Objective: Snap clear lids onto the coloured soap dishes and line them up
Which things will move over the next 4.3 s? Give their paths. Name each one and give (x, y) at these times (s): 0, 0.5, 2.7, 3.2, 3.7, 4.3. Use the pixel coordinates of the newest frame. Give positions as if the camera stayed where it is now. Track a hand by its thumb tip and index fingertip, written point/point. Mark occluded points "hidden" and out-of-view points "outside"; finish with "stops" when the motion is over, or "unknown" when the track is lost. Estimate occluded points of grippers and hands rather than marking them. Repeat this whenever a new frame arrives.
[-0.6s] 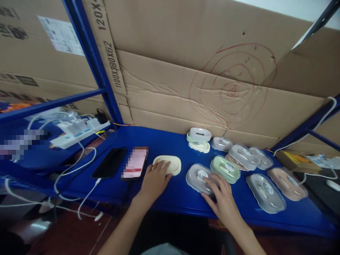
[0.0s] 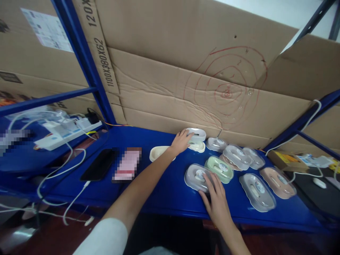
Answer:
grey slotted soap dish: (199, 178) (198, 166) (202, 166) stops
pale grey slotted soap dish: (196, 135) (175, 157) (163, 164) (164, 164) (164, 164) (167, 167)
green slotted soap dish: (188, 139) (188, 139) (188, 139) (183, 137) (162, 136) (162, 136)
clear lid with round sticker: hidden hidden hidden hidden (206, 143) (167, 163)
clear lid with round sticker: (199, 175) (198, 163) (202, 163) stops
left hand: (188, 143)/(194, 134) (164, 169)/(169, 161) (159, 174)/(161, 168) (159, 174)/(161, 168) (160, 174)/(162, 168) (160, 175)/(161, 161)
right hand: (203, 190)/(204, 175) (203, 177)/(202, 163) (210, 142)/(212, 137) (193, 151)/(197, 138) (204, 145)/(206, 137) (176, 173)/(171, 158)

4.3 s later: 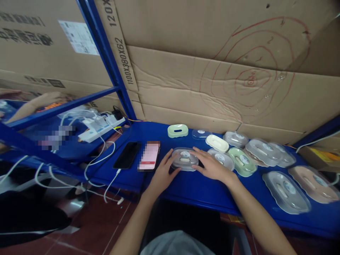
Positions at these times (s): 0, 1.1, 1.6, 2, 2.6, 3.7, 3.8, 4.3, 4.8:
grey slotted soap dish: (221, 159) (221, 159) (221, 159) (221, 159) (215, 163) (202, 145) (200, 143) (191, 135) (191, 135)
pale grey slotted soap dish: (185, 160) (184, 156) (185, 156) (184, 155) (176, 144) (168, 140) stops
green slotted soap dish: (178, 130) (178, 130) (178, 130) (178, 130) (178, 130) (211, 128) (207, 140) (190, 166) (190, 147)
cream soap dish base: (217, 143) (217, 143) (217, 143) (217, 143) (217, 143) (217, 143) (221, 143) (213, 145) (203, 155)
clear lid with round sticker: (185, 157) (185, 153) (185, 153) (185, 152) (177, 142) (168, 138) stops
left hand: (178, 167)/(179, 154) (180, 162)/(185, 152) (180, 162)/(184, 152) (180, 162)/(184, 152) (172, 150)/(174, 143) (208, 134)/(211, 127) (207, 149)/(213, 141) (196, 179)/(200, 169) (189, 157)/(195, 151)
right hand: (193, 166)/(188, 152) (192, 163)/(189, 149) (194, 164)/(191, 149) (194, 163)/(192, 150) (205, 152)/(206, 143) (197, 147)/(207, 130) (204, 144)/(206, 132) (207, 150)/(204, 143) (208, 164)/(200, 162)

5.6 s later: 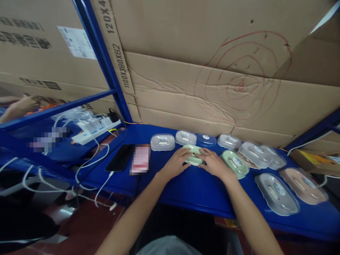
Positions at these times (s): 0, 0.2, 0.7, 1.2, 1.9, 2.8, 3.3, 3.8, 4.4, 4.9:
pale grey slotted soap dish: (163, 142) (163, 142) (163, 142) (163, 142) (163, 142) (168, 137) (168, 138) (171, 134) (175, 133) (176, 130)
green slotted soap dish: (193, 154) (191, 153) (189, 156) (189, 157) (188, 159) (206, 145) (202, 145) (203, 139) (206, 153) (206, 153)
cream soap dish base: (193, 162) hidden hidden hidden hidden hidden hidden (198, 156) stops
clear lid with round sticker: (163, 140) (163, 140) (163, 140) (163, 140) (163, 140) (168, 135) (166, 135) (162, 130) (157, 133) (157, 133)
clear lid with round sticker: (206, 140) (206, 140) (206, 142) (190, 153) (190, 155) (205, 143) (207, 140) hidden hidden (210, 141)
left hand: (189, 164)/(193, 155) (187, 161)/(191, 156) (186, 164)/(187, 159) (188, 165)/(184, 147) (190, 167)/(187, 146) (168, 141)/(171, 132) (176, 138)/(174, 137) (176, 137)/(174, 133) (175, 133)/(176, 132) (176, 130)/(178, 129)
right hand: (199, 166)/(194, 154) (197, 163)/(192, 153) (201, 150)/(202, 141) (194, 161)/(191, 150) (189, 162)/(187, 153) (204, 144)/(204, 138) (198, 150)/(201, 148) (204, 136)/(204, 132) (199, 132)/(199, 127) (186, 146)/(188, 140)

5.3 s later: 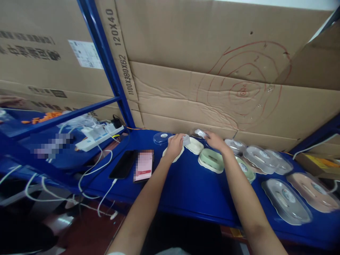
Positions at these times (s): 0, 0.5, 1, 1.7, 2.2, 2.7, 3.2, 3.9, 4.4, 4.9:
pale grey slotted soap dish: (180, 140) (170, 143) stops
green slotted soap dish: (211, 159) (210, 158) (216, 147) (214, 156) (201, 139) (194, 140) (196, 138) (195, 138) hidden hidden
cream soap dish base: (209, 167) (208, 166) (211, 160) (191, 170) stops
green slotted soap dish: (245, 170) (245, 170) (245, 170) (245, 170) (219, 165) (214, 148) (207, 159) stops
grey soap dish with clear lid: (260, 159) (260, 159) (260, 159) (260, 159) (260, 159) (260, 159) (256, 156) (230, 144) (196, 139) (197, 137)
left hand: (182, 140)/(186, 137) (196, 158)/(201, 158) (206, 164)/(207, 164) (214, 172)/(216, 148) (207, 151)/(205, 138) (196, 142)/(190, 131) (205, 150)/(207, 141) (206, 150)/(208, 141) (200, 138)/(189, 127) (198, 137)/(196, 129)
right hand: (205, 137)/(202, 133) (210, 165)/(206, 157) (224, 144)/(226, 139) (223, 150)/(224, 141) (214, 162)/(219, 161) (218, 149)/(217, 145) (250, 153)/(257, 146) (225, 145)/(231, 139) (214, 143)/(212, 142) (199, 154)/(200, 141)

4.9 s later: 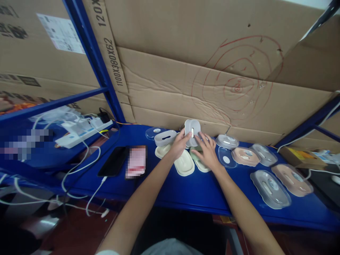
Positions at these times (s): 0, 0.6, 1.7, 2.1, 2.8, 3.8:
grey soap dish with clear lid: (192, 132) (194, 132) (205, 131) (206, 138) stops
cream soap dish base: hidden hidden (187, 129) (188, 135) (172, 155) (172, 155)
small grey soap dish with clear lid: (227, 142) (227, 142) (227, 142) (224, 140) (225, 137) (181, 125)
left hand: (193, 132)/(190, 124) (190, 130)/(192, 126) (183, 129)/(184, 125) (187, 133)/(185, 125) (194, 140)/(196, 134) (179, 128)/(170, 118)
right hand: (194, 148)/(195, 136) (195, 146)/(195, 137) (204, 141)/(202, 134) (222, 142)/(217, 133) (224, 140)/(228, 131) (199, 136)/(201, 122)

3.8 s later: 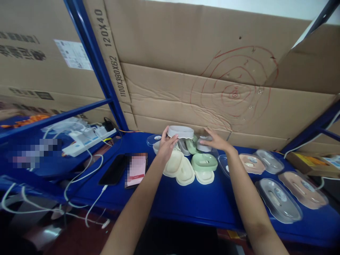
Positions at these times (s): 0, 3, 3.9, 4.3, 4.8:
small grey soap dish with clear lid: (180, 132) hidden (201, 137) stops
pink slotted soap dish: (251, 164) (195, 129) (231, 149) stops
cream soap dish base: hidden (181, 136) (173, 141) (164, 140) (164, 140)
large grey soap dish with clear lid: (279, 200) (279, 200) (275, 200) (231, 151) (177, 132)
left hand: (178, 136)/(170, 125) (176, 134)/(177, 129) (170, 137)/(163, 130) (189, 143)/(186, 132) (181, 135)/(174, 125)
right hand: (199, 143)/(201, 128) (199, 133)/(197, 135) (265, 190)/(269, 176) (228, 157)/(235, 139) (200, 138)/(203, 121)

